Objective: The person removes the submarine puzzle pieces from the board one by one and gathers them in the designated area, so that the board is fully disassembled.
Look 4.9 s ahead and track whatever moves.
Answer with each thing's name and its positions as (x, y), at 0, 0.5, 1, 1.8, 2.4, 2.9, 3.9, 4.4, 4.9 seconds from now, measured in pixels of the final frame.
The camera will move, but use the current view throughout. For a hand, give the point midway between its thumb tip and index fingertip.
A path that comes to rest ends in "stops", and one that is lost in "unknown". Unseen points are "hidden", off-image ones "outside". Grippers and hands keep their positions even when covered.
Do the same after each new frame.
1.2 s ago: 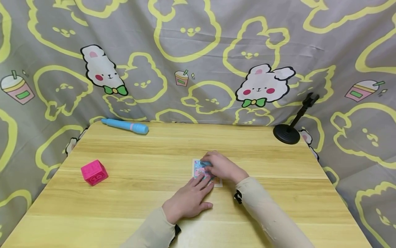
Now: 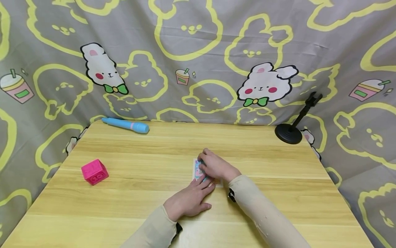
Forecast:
blue and pink corner puzzle piece: (198, 163) (198, 163) (200, 163) (231, 151) (235, 148) stops
right hand: (199, 164) (198, 162) (199, 161) (232, 147) (237, 144) (215, 158) (204, 164) (205, 163) (212, 158)

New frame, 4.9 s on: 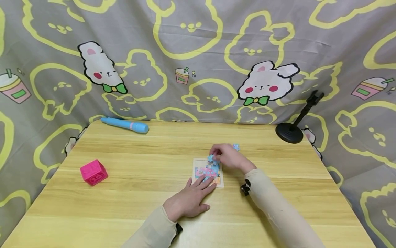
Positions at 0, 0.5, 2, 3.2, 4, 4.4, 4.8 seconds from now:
blue edge puzzle piece: (212, 159) (245, 150) (253, 146) stops
blue and white corner puzzle piece: (216, 166) (216, 166) (216, 166) (215, 163) (244, 157) (266, 155) (273, 150)
right hand: (213, 158) (247, 147) (219, 162) (214, 162) (244, 152) (268, 150) (275, 148)

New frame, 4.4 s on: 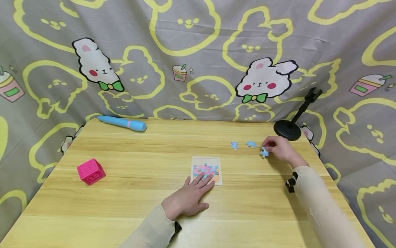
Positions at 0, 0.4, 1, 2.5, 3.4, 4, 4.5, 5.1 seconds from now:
blue and white corner puzzle piece: (264, 153) (271, 148) stops
pink patterned edge puzzle piece: (197, 169) (197, 169) (197, 169) (197, 169) (198, 168) (210, 159) (234, 157) (237, 159)
right hand: (266, 148) (273, 146) (268, 141) (199, 166) (199, 166) (213, 156) (234, 154) (239, 156)

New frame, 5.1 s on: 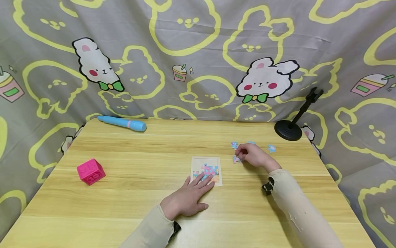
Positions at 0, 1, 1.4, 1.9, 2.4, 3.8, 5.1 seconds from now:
pink four-tab puzzle piece: (207, 169) (207, 169) (206, 169) (206, 168) (210, 165) (254, 159) (254, 159)
right hand: (240, 156) (209, 165) (205, 167) (205, 166) (209, 162) (256, 155) (219, 165)

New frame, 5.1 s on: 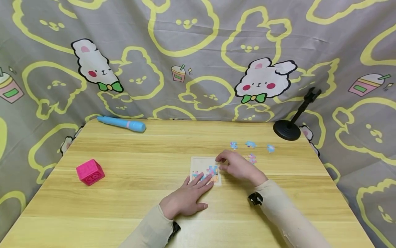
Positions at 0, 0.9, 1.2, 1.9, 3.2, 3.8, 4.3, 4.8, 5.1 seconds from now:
pink and blue edge puzzle piece: (213, 169) (212, 170) (213, 169) (238, 161) (271, 159) stops
right hand: (218, 165) (211, 168) (212, 167) (239, 158) (272, 157) (242, 161) (205, 169) (202, 171) (197, 175)

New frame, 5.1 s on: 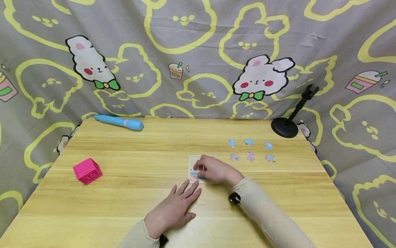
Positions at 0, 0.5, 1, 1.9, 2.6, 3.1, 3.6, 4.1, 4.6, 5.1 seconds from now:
orange and blue corner puzzle piece: (195, 175) (194, 175) (195, 175) (225, 171) (237, 173) stops
right hand: (196, 173) (194, 172) (195, 171) (225, 166) (238, 168) (236, 166) (213, 173) (203, 177) (203, 177) (204, 172)

